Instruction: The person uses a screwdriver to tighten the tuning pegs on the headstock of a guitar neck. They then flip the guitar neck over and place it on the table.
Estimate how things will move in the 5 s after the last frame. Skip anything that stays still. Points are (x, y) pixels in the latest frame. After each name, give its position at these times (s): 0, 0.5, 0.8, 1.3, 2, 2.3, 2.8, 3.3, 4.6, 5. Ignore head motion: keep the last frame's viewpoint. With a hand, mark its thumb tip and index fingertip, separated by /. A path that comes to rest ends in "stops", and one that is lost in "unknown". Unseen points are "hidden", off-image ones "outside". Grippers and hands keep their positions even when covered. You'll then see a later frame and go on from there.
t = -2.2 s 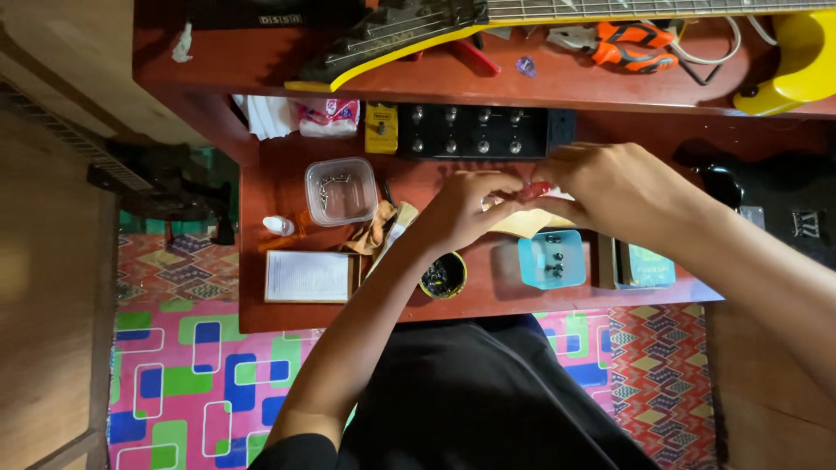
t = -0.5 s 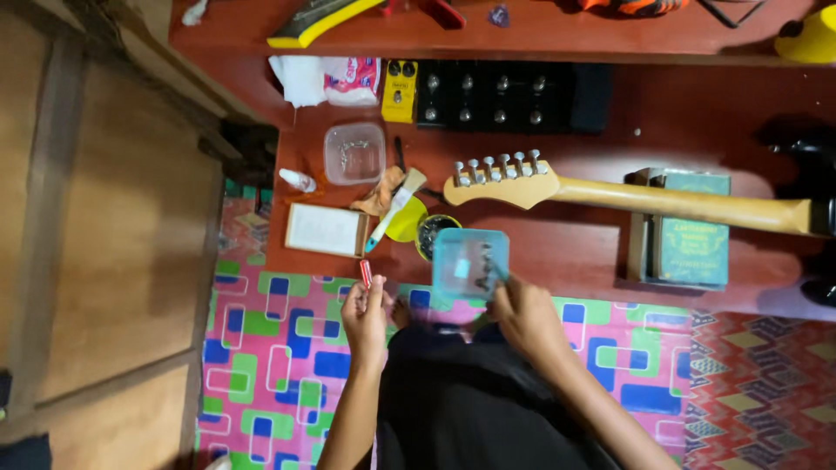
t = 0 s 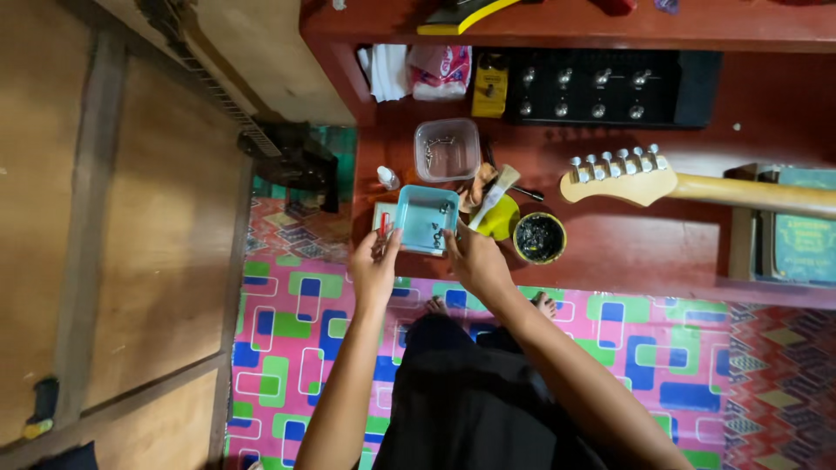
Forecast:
red-handled screwdriver: (383, 231) (377, 241) (377, 258) (635, 266) (616, 233) (597, 244) stops
sunburst electric guitar: (784, 198) (784, 198) (784, 198) (784, 198) (784, 198) (784, 198) (784, 198) outside outside outside
left hand: (401, 231)/(397, 231) (393, 244)/(391, 247) (389, 262)/(388, 265) (651, 276)/(657, 260) (681, 240)/(678, 222) (809, 243)/outside (769, 224)/outside (777, 211)/(825, 190) outside outside
right hand: (442, 236)/(448, 228) (447, 237)/(451, 235) (472, 259)/(479, 247) (693, 344)/(684, 319) outside outside outside outside outside outside

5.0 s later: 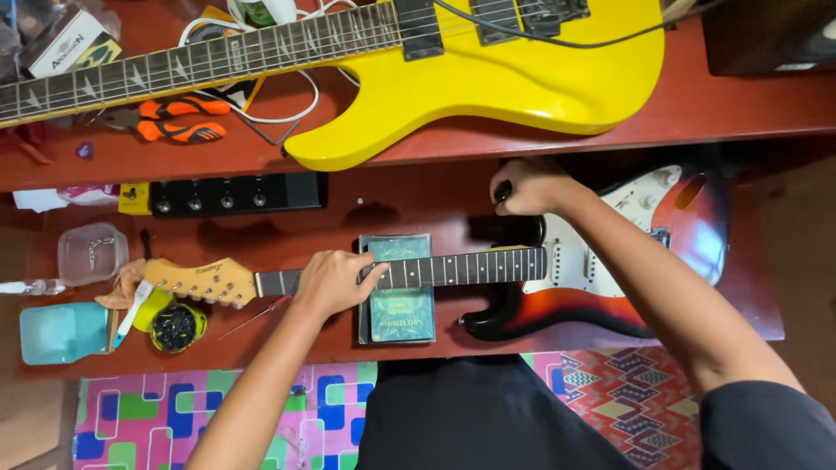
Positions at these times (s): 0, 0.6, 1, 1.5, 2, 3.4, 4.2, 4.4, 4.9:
blue plastic container: (64, 332) (64, 332) (64, 332) (64, 332) (64, 332) (91, 322) (88, 362) (108, 373) (149, 379)
sunburst electric guitar: (509, 266) (506, 257) (508, 258) (491, 268) (480, 276) (47, 335) stops
left hand: (384, 271)/(367, 271) (393, 287)/(368, 255) (393, 282)/(368, 246) (428, 342)/(409, 303) (424, 346)/(405, 305) (25, 345)/(34, 339) (12, 391)/(30, 365) (35, 402)/(48, 374) (78, 401)/(97, 372)
right hand: (493, 210)/(489, 199) (489, 215)/(488, 193) (455, 304)/(456, 240) (473, 283)/(466, 255) (475, 287)/(464, 257) (64, 347)/(69, 329) (176, 346)/(183, 320) (200, 343)/(220, 316) (198, 332)/(205, 314)

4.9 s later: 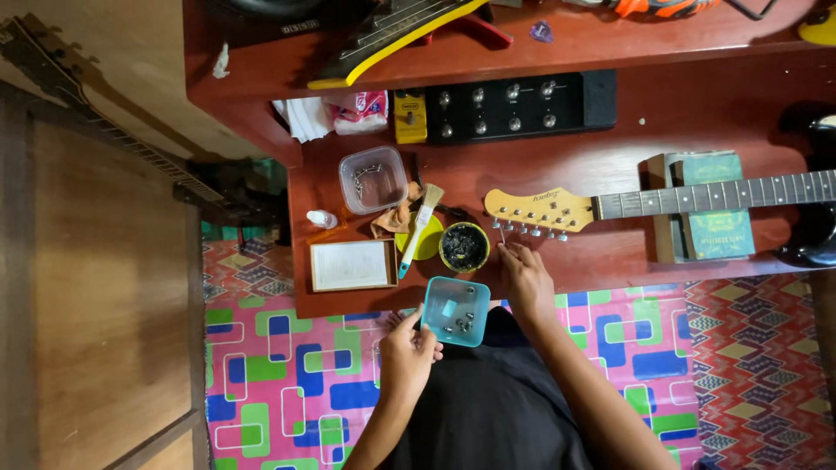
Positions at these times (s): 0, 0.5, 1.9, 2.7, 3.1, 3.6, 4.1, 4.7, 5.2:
red-handled screwdriver: (504, 243) (498, 246) (355, 260) stops
blue plastic container: (455, 311) (423, 312) (341, 305) (357, 298) (365, 295) (397, 309) (400, 324) (402, 316) (450, 273)
white paintbrush with teal tip: (419, 227) (419, 227) (417, 231) (367, 245) stops
black Y-shaped socket wrench: (441, 206) (441, 206) (441, 206) (422, 188) (413, 167) (511, 213) (476, 292) (444, 228) (557, 286)
round yellow tin of dark parts: (464, 247) (464, 247) (464, 247) (464, 247) (464, 247) (464, 247) (468, 248) (444, 202) (442, 207)
left hand: (426, 329)/(422, 302) (396, 335)/(392, 305) (316, 335)/(316, 311) (332, 326)/(331, 306) (339, 320)/(337, 294) (367, 330)/(366, 304) (370, 343)/(370, 315) (371, 335)/(373, 309) (430, 296)/(425, 281)
right hand: (501, 262)/(498, 245) (508, 265)/(516, 265) (441, 208)/(418, 206) (424, 209)/(440, 198) (429, 174)/(427, 157) (513, 229)/(515, 236) (459, 295)/(495, 260) (451, 241)/(474, 206) (547, 283)/(549, 294)

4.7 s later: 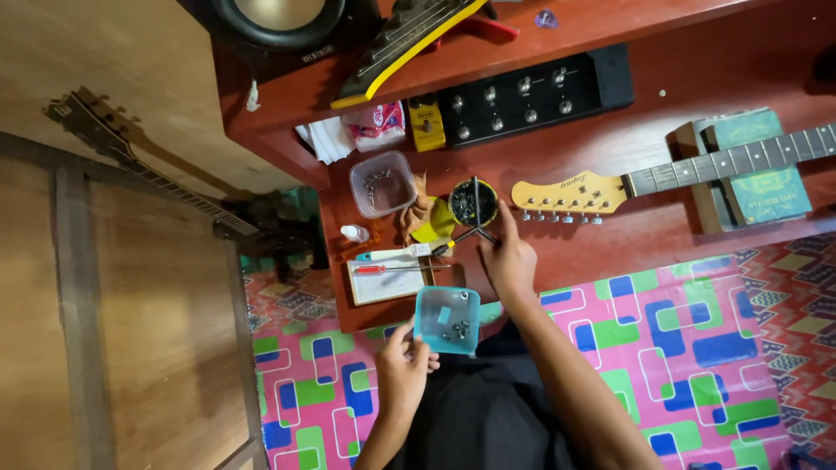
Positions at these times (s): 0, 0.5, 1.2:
blue plastic container: (447, 320) (489, 272) (483, 258)
black Y-shaped socket wrench: (477, 228) (602, 270) (654, 237)
left hand: (420, 342)/(417, 317) (472, 297)/(465, 283) (508, 277)/(506, 266)
right hand: (485, 241)/(504, 203) (590, 269)/(595, 280) (652, 254)/(648, 249)

